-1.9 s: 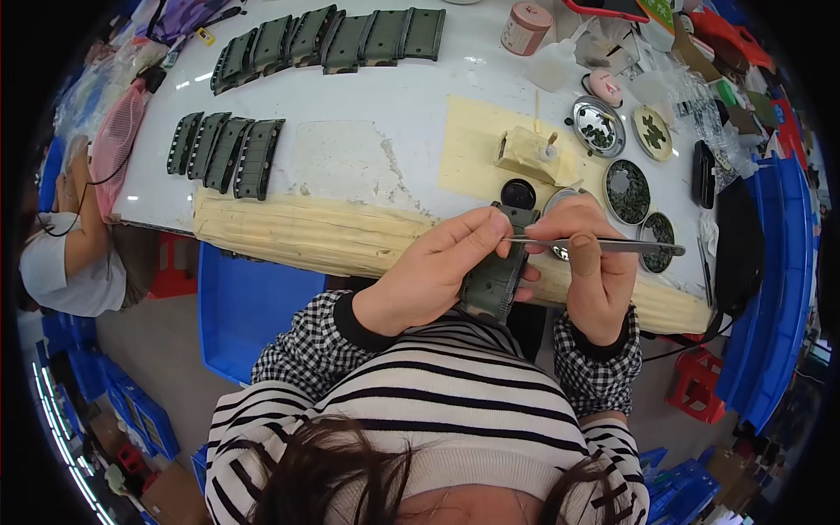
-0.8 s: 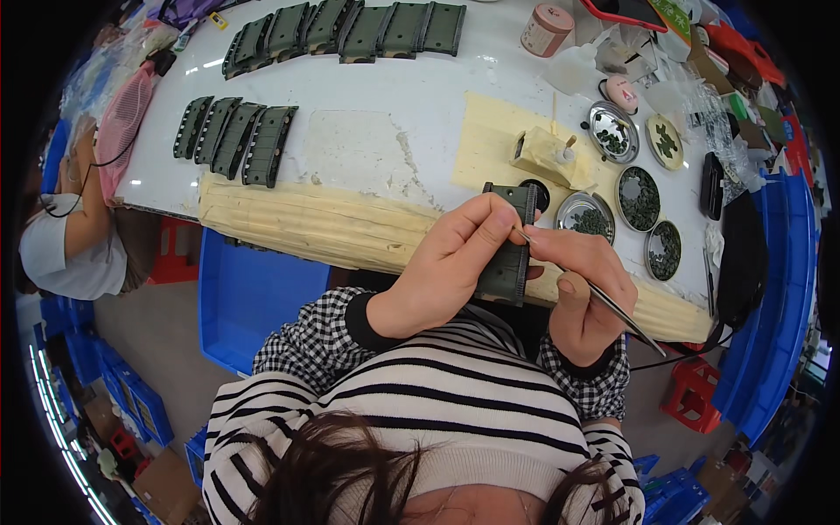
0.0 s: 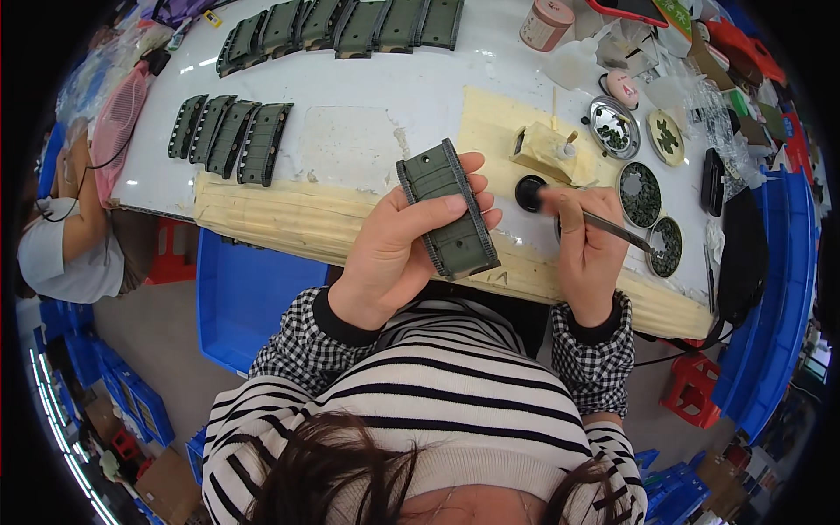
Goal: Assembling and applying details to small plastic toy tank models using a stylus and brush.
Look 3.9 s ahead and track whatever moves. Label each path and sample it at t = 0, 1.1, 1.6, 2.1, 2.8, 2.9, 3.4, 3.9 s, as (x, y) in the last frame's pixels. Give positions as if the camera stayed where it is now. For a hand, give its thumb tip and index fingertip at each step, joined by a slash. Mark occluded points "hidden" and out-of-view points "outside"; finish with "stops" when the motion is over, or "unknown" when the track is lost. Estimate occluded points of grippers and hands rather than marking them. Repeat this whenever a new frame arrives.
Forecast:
green toy tank hull: (449, 210) (454, 198) (455, 198) (453, 204) (462, 208) stops
metal tweezers: (601, 223) (607, 270) (603, 274) (593, 293) (585, 319) stops
left hand: (458, 198)/(469, 157) (453, 177)/(461, 156) (457, 180)/(464, 160) (457, 187)/(463, 160) (460, 191)/(469, 158) stops
right hand: (557, 200)/(550, 192) (570, 247)/(543, 230) (557, 249)/(538, 230) (547, 261)/(537, 241) (540, 300)/(540, 256) (540, 298)/(539, 258) (551, 288)/(546, 255) (553, 289)/(543, 251)

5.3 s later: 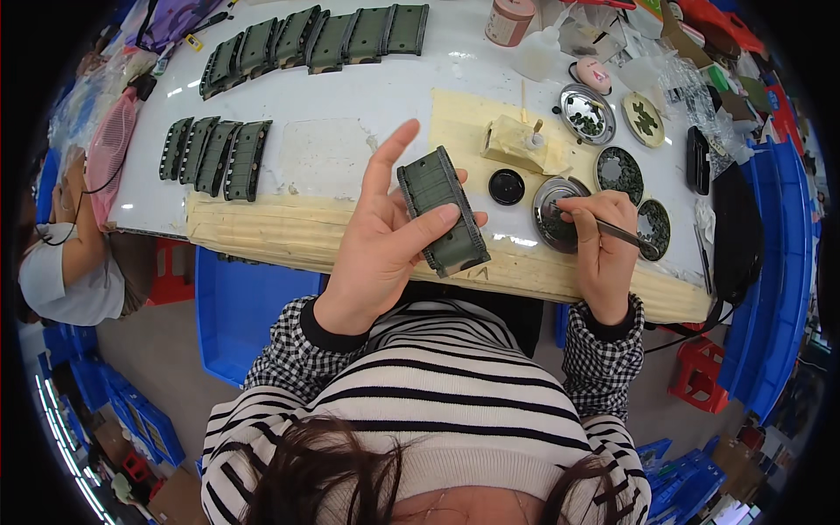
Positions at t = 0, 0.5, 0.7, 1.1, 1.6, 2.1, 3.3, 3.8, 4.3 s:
green toy tank hull: (442, 213) (500, 267) (496, 270) (486, 256) (488, 260) (486, 252) (423, 194) (432, 196) (435, 195)
metal tweezers: (609, 228) (607, 231) (591, 229) (603, 247) (586, 240) (586, 231) (580, 288) (563, 279) (550, 311)
left hand: (448, 202)/(443, 152) (489, 211)/(510, 245) (486, 206)/(511, 242) (471, 199)/(480, 240) (465, 203)/(482, 248) (469, 212)/(494, 225) (417, 177)/(432, 155) (429, 181)/(445, 161) (428, 185)/(439, 153)
right hand: (574, 208)/(568, 205) (603, 218)/(547, 226) (572, 216)/(528, 227) (582, 241)/(539, 226) (557, 225)/(522, 226) (572, 212)/(526, 221) (567, 274)/(517, 253) (527, 261)/(496, 243) (502, 295)/(491, 259)

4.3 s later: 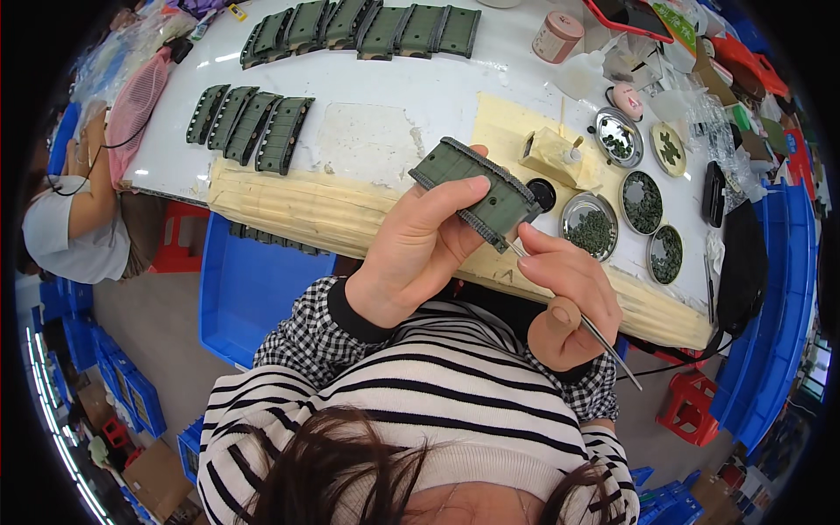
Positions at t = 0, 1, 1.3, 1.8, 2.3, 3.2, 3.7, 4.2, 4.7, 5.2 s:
green toy tank hull: (475, 193) (468, 144) (470, 132) (477, 135) (452, 188) (468, 222) (469, 219) (508, 238) (496, 235) (510, 232)
metal tweezers: (577, 314) (636, 305) (626, 311) (623, 310) (665, 207) (644, 175) (666, 190) (533, 316) (521, 308) (565, 278)
left hand: (473, 182)/(482, 153) (395, 121)/(463, 120) (410, 111)/(488, 126) (423, 113)/(487, 129) (414, 185)/(429, 150) (473, 235)/(482, 179) (478, 230)/(479, 172) (511, 232)/(521, 237) (502, 224)/(518, 213) (506, 251)/(512, 174)
right hand: (535, 294)/(527, 259) (660, 335)/(600, 254) (637, 323)/(579, 257) (630, 314)/(574, 259) (653, 206)/(659, 204) (637, 189)/(644, 188) (655, 196)/(655, 189) (548, 265)/(542, 237) (529, 256)/(533, 230) (559, 223)/(569, 204)

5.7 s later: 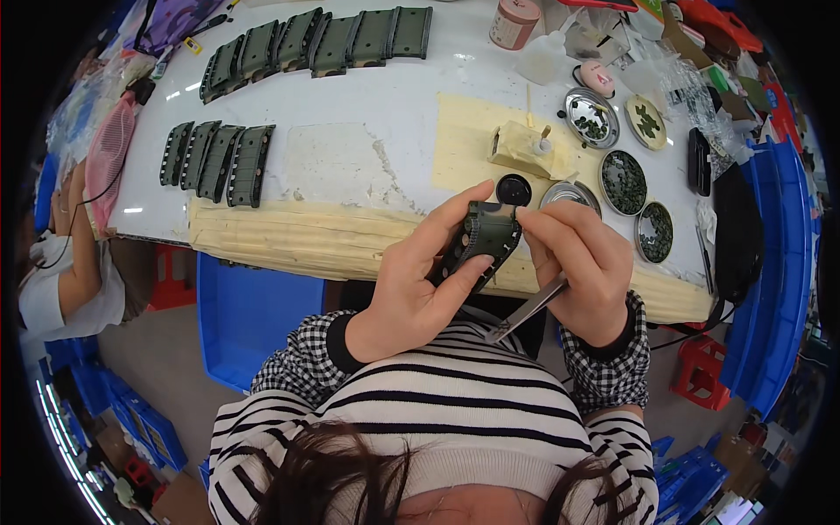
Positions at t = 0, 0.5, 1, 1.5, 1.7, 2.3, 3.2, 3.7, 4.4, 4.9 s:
green toy tank hull: (483, 244) (487, 248) (479, 246) (470, 252) (481, 255) (477, 270) (485, 242) (480, 244) stops
metal tweezers: (535, 303) (543, 303) (538, 295) (608, 292) (580, 303) (589, 309) (646, 288) (693, 264) (672, 232) (683, 239)
left hand: (481, 262)/(480, 184) (488, 263)/(490, 182) (488, 247)/(485, 177) (474, 244)/(483, 183) (486, 255)/(485, 180) (490, 266)/(503, 206) (487, 259)/(486, 182) (487, 257)/(491, 196) (478, 252)/(484, 203) (479, 252)/(473, 176)
right hand: (539, 248)/(528, 211) (542, 237)/(542, 209) (538, 238)/(535, 198) (564, 234)/(571, 207) (543, 234)/(545, 206) (544, 251)/(541, 230) (588, 228)/(603, 206) (678, 240)/(681, 234) (660, 227)/(665, 229) (667, 227)/(671, 225)

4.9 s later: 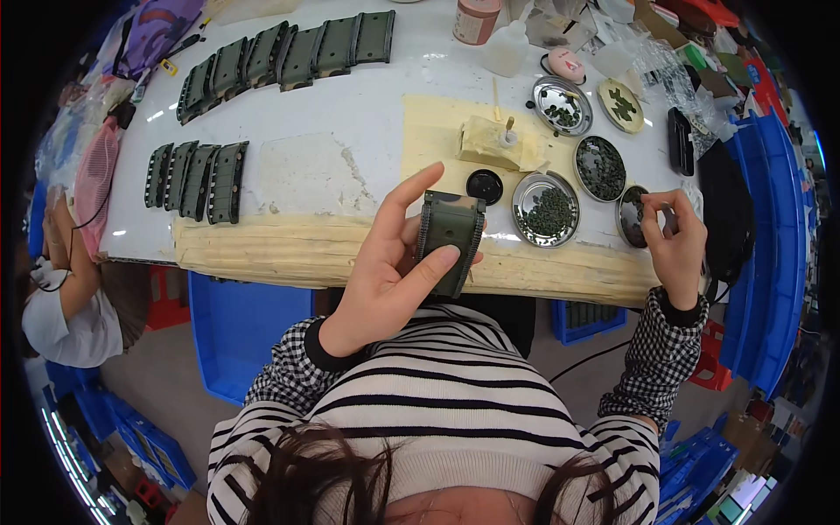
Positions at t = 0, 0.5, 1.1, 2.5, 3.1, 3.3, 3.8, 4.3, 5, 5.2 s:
green toy tank hull: (449, 243) (452, 243) (453, 239) (456, 244) (459, 233) (445, 222) (433, 220) (424, 240) (439, 255) (440, 255)
metal tweezers: (668, 222) (487, 313) (509, 305) (511, 298) (548, 296) (627, 287) (595, 241) (542, 148) (601, 218) (599, 216)
thin glue applicator stick: (509, 125) (509, 125) (509, 125) (509, 125) (509, 125) (509, 125) (509, 125) (509, 127) (497, 180) (496, 180)
left hand: (450, 250)/(440, 174) (467, 235)/(477, 240) (450, 229)/(463, 242) (456, 266)/(457, 175) (455, 251)/(451, 170) (441, 239)/(444, 171) (430, 235)/(433, 170) (404, 195)/(456, 176) (417, 212)/(478, 197) (419, 204)/(479, 193)
right hand: (651, 210)/(654, 208) (497, 257)/(474, 219) (477, 244)/(477, 222) (485, 231)/(477, 204) (489, 234)/(502, 200) (578, 209)/(567, 198) (542, 185)/(539, 169) (536, 138)/(528, 111) (525, 174)/(510, 163) (520, 173)/(509, 162)

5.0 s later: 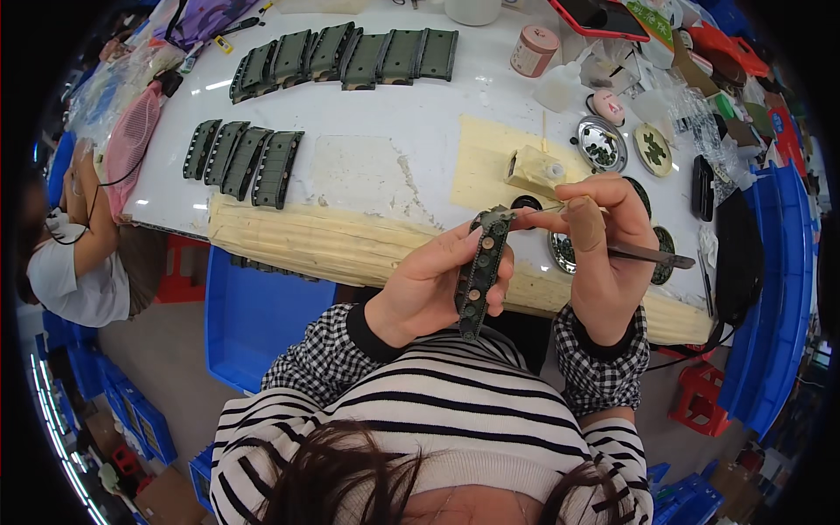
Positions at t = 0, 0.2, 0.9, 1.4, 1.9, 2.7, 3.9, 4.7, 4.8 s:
green toy tank hull: (482, 269) (481, 269) (479, 237) (479, 248) (477, 249) (477, 249) (486, 234) (486, 259) (486, 259)
metal tweezers: (633, 251) (631, 249) (587, 199) (629, 264) (620, 258) (617, 243) (581, 195) (586, 308) (586, 308)
thin glue applicator stick: (551, 207) (550, 207) (559, 166) (558, 210) (548, 214) (544, 212) (560, 159) stops
left hand: (469, 226)/(522, 221) (472, 219)/(522, 217) (457, 208)/(488, 177) (493, 269)/(481, 185) (492, 270)/(477, 186) (493, 267)/(475, 186) (452, 221)/(499, 202) (451, 217)/(509, 239) (450, 217)/(508, 236)
right hand: (574, 206)/(561, 193) (570, 203)/(559, 193) (574, 178)/(575, 165) (580, 211)/(569, 199) (571, 207)/(555, 199) (569, 198)/(552, 194) (579, 176)/(575, 148) (527, 267)/(532, 222) (527, 266)/(532, 220)

